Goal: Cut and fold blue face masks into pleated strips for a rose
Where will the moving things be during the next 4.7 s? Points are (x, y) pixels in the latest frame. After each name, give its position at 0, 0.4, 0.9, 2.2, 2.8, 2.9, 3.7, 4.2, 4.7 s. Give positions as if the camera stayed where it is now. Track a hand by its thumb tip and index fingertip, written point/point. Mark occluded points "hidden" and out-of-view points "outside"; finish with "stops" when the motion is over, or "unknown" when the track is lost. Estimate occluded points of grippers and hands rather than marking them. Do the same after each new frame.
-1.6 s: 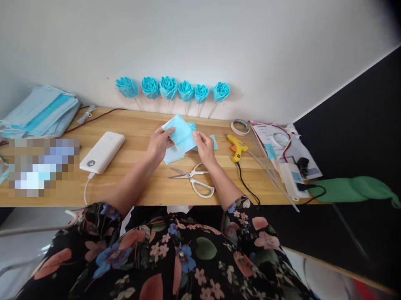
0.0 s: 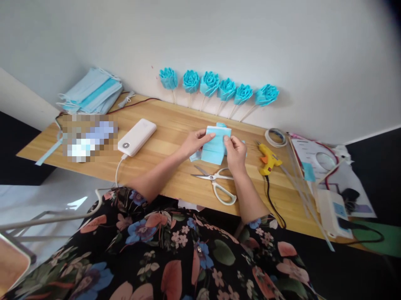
blue face mask piece with white edge: (216, 145) (217, 144) (220, 139) (193, 129) stops
white-handled scissors: (214, 178) (214, 178) (214, 178) (212, 178) (241, 182) stops
pleated blue face mask piece: (246, 151) (246, 151) (246, 151) (246, 151) (246, 151) (246, 151) (249, 138) (208, 175) (208, 175)
left hand: (219, 134)/(213, 139) (219, 142)/(215, 143) (193, 117)/(187, 104) (193, 123)/(188, 113) (194, 127)/(191, 117) (195, 127)/(192, 117) (194, 122)/(188, 115) stops
right hand: (225, 136)/(229, 149) (228, 136)/(229, 148) (228, 135)/(230, 147) (218, 184)/(216, 168) (247, 184)/(251, 175) (251, 173)/(252, 165) (257, 136)/(257, 135) (238, 160)/(236, 146) (244, 192)/(240, 176)

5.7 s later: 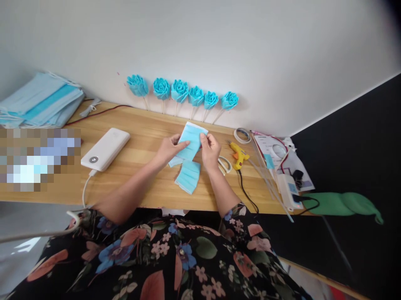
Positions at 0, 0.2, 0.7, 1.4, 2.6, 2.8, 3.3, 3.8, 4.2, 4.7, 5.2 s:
blue face mask piece with white edge: (191, 142) (194, 143) (190, 147) (190, 148) (181, 143) (176, 141) (184, 151) (190, 144) (190, 145) (191, 148) (192, 148)
left hand: (191, 142)/(189, 139) (194, 148)/(190, 150) (189, 139)/(182, 146) (190, 140)/(182, 147) (178, 131)/(174, 135) (173, 126)/(169, 132) (191, 140)/(186, 141) (192, 143)/(187, 144) (192, 143)/(186, 146) (192, 146)/(186, 149) (194, 147)/(186, 150)
right hand: (201, 133)/(203, 145) (207, 133)/(207, 146) (200, 137)/(200, 145) (200, 137)/(200, 145) (188, 142)/(194, 152) (182, 147)/(188, 155) (194, 138)/(193, 145) (204, 134)/(202, 141) stops

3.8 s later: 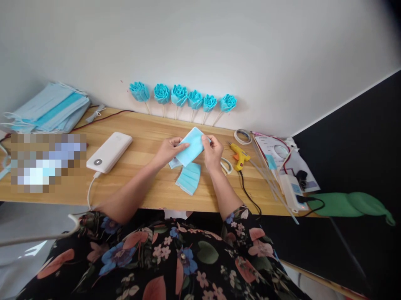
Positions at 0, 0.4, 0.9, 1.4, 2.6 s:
right hand: (204, 135)/(202, 143) (202, 136)/(201, 141) (202, 136)/(201, 142) (203, 136)/(202, 142) (189, 150)/(191, 145)

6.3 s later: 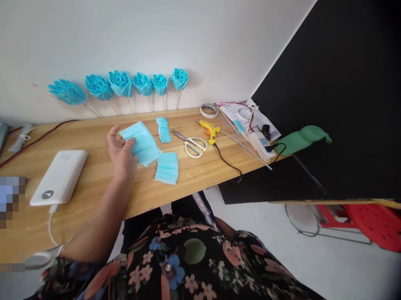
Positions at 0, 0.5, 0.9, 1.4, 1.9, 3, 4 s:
blue face mask piece with white edge: (140, 142) (139, 143) (135, 142) (135, 143) (136, 143) (152, 147) (158, 146)
white-handled scissors: (187, 141) (187, 141) (187, 141) (187, 141) (190, 140) (196, 146) (196, 146)
left hand: (137, 137)/(121, 128) (134, 137)/(120, 128) (129, 136)/(111, 129) (132, 136)/(111, 129) (132, 137)/(113, 128) (147, 140)/(131, 122) (154, 144)/(152, 152)

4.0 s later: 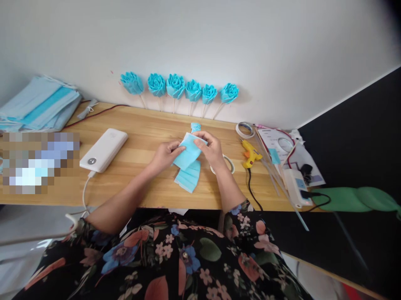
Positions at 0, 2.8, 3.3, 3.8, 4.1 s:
blue face mask piece with white edge: (189, 151) (184, 150) (185, 149) (183, 152) (181, 160)
right hand: (194, 139)/(192, 138) (200, 135)/(198, 139) (200, 135)/(198, 139) (196, 137)/(196, 141) (188, 143)/(190, 146)

